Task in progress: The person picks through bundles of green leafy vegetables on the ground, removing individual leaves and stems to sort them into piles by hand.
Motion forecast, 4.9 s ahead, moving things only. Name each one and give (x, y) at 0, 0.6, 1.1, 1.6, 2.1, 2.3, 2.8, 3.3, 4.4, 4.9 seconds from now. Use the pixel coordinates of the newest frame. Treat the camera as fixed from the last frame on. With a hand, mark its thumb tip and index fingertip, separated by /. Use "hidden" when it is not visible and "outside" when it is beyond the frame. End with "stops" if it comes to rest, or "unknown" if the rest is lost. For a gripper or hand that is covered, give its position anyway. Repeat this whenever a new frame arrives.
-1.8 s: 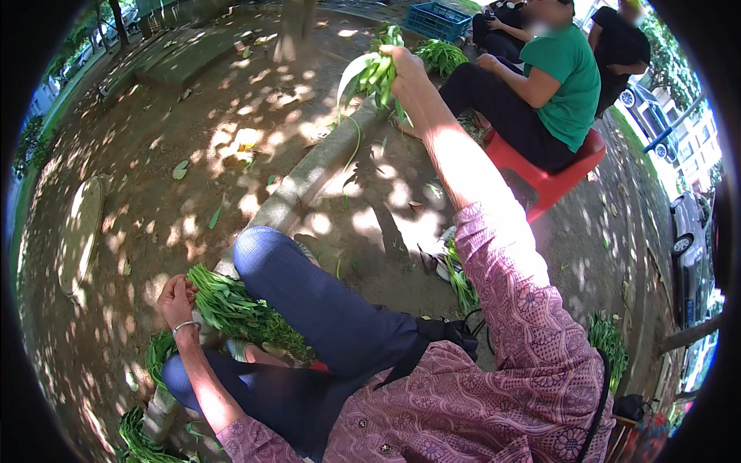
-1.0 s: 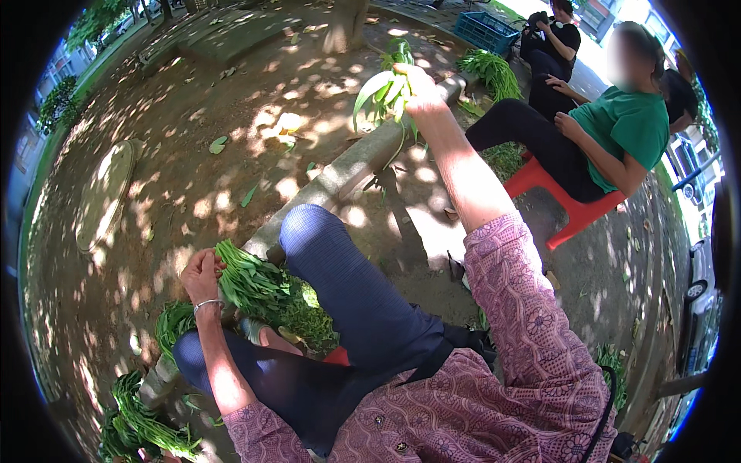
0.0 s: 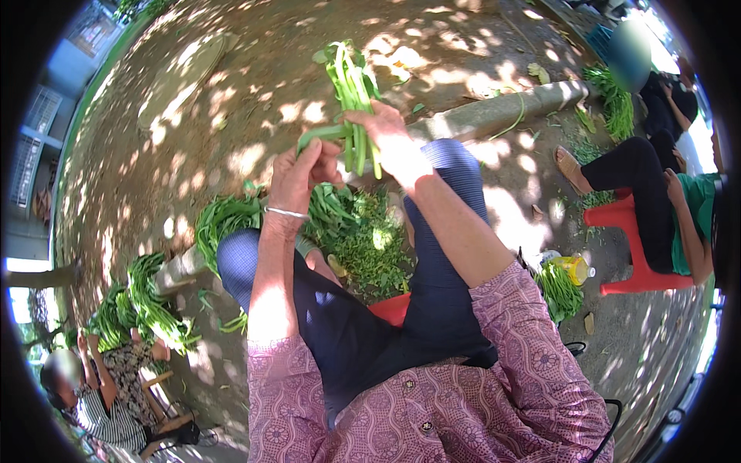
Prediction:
bunch of leafy green stalks: (354, 102) (317, 129) (315, 129) (343, 114) (372, 107) (372, 103) (318, 143) (293, 136) (302, 149) (237, 145)
long green stalk with leaves: hidden hidden hidden (311, 156) (249, 161) (242, 162) (293, 143) hidden hidden hidden
left hand: (316, 140)/(336, 150) (243, 132)/(275, 124) (297, 138)/(308, 141) (301, 147)/(308, 146) (243, 157)/(242, 160) (253, 156)/(251, 158) (311, 150)/(318, 148) (300, 135)/(306, 139) (306, 152)/(309, 152) (225, 141)/(233, 144)
right hand: (350, 113)/(349, 111) (331, 145)/(320, 138) (331, 146)/(321, 142) (336, 133)/(335, 132) (359, 120)/(362, 119) (362, 122)/(365, 119) (324, 158)/(325, 156) (319, 170)/(326, 153) (327, 123)/(326, 118) (380, 95)/(374, 93)

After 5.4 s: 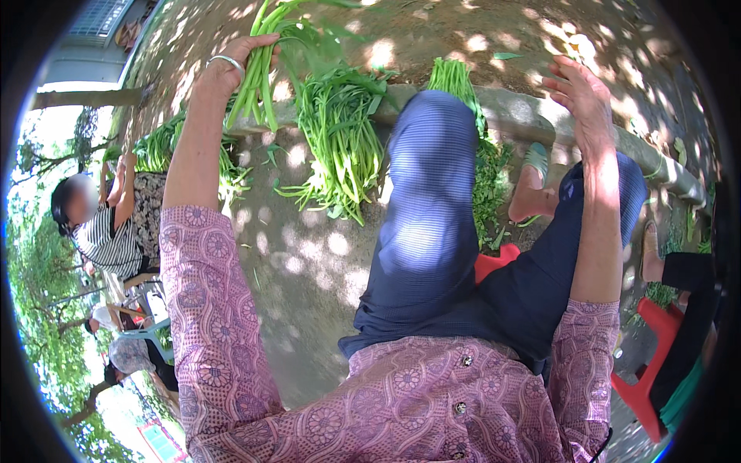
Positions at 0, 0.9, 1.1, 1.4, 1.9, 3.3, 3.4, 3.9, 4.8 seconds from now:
bunch of leafy green stalks: (266, 52) (320, 131) (321, 118) hidden hidden hidden hidden hidden hidden
short green stem piece: (527, 221) (527, 221) (527, 221) (527, 221) (527, 221) (540, 218) (545, 222) (563, 215) (455, 93)
left hand: (276, 34)/(276, 43) (333, 164)/(314, 154) (333, 152)/(314, 148) (309, 160)/(302, 158) (294, 56)/(293, 52) (459, 109)/(456, 103) (459, 110)/(457, 104) (465, 109)/(458, 103) (442, 73)/(450, 78)
right hand: (567, 62)/(557, 59) (546, 68)/(541, 67) (553, 70)/(545, 67) (571, 73)/(564, 76) (660, 119)/(651, 117) (523, 226)/(526, 228) (524, 227)/(527, 230) (547, 218)/(546, 225) (471, 112)/(460, 121)

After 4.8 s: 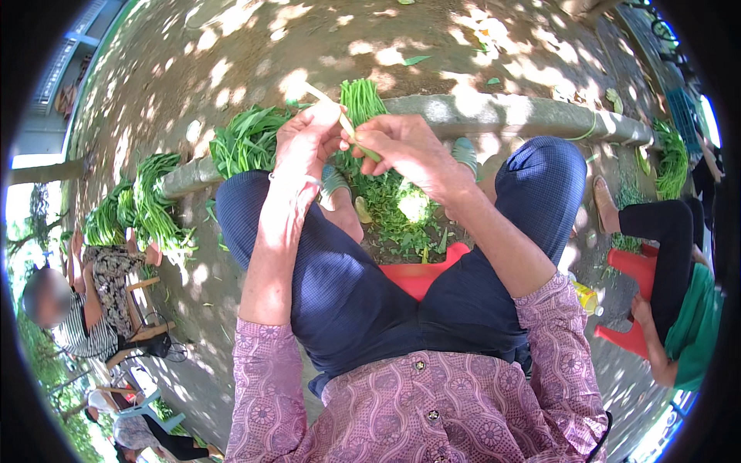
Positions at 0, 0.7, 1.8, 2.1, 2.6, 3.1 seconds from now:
short green stem piece: (345, 123) (316, 90) (348, 80) (350, 78) (331, 70) hidden
left hand: (331, 104)/(341, 107) (323, 85)/(324, 87) (355, 85)/(361, 85) (357, 86)/(363, 85) (336, 78)/(337, 85) (258, 220)/(258, 214)
right hand: (365, 137)/(358, 148) (361, 118)/(360, 130) (381, 118)/(385, 125) (386, 112)/(387, 122) (385, 111)/(381, 121) (405, 118)/(400, 122)

